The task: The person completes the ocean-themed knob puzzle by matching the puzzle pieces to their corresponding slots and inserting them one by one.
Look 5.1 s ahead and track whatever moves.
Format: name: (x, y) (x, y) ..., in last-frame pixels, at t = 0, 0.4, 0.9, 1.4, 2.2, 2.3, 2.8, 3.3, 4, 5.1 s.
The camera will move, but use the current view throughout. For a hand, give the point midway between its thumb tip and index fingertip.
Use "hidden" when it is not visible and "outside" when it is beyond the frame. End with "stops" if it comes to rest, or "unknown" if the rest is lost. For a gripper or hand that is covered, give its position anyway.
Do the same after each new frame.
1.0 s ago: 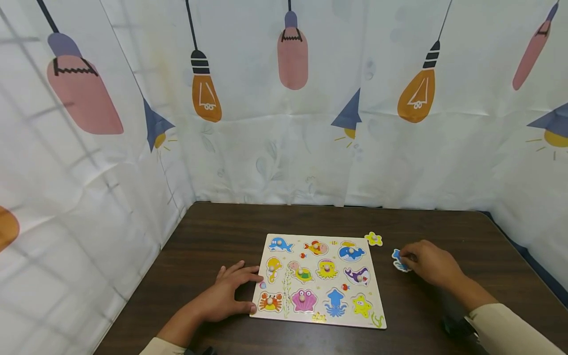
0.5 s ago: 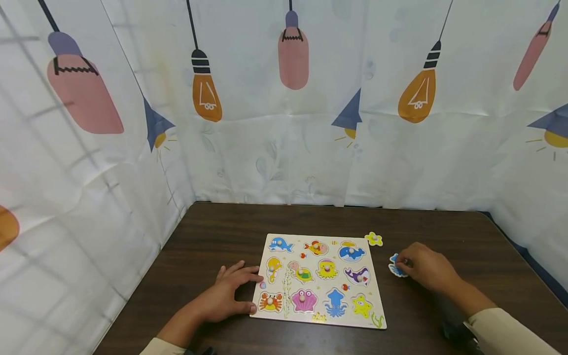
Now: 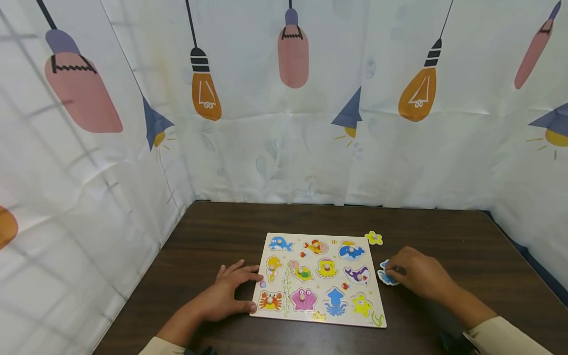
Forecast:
blue squid puzzle piece: (389, 272) (381, 277) (373, 283) (365, 288) (350, 295) (348, 296) (339, 300) (335, 302) stops
right hand: (380, 278) (372, 282) (365, 289) (356, 293) (340, 300) (338, 300) (331, 303) (325, 307) (325, 307) (365, 249)

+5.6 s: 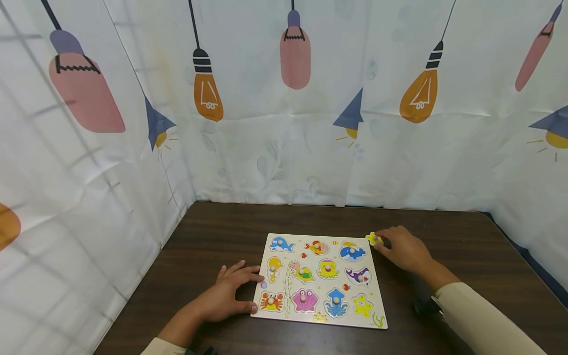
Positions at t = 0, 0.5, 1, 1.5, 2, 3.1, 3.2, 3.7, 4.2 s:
yellow starfish puzzle piece: (374, 239) (374, 240) (380, 249) (383, 255) (383, 265) (369, 288) (367, 290) (364, 300) hidden
right hand: (370, 243) (369, 244) (373, 252) (377, 260) (377, 270) (363, 295) (361, 297) (357, 307) unknown

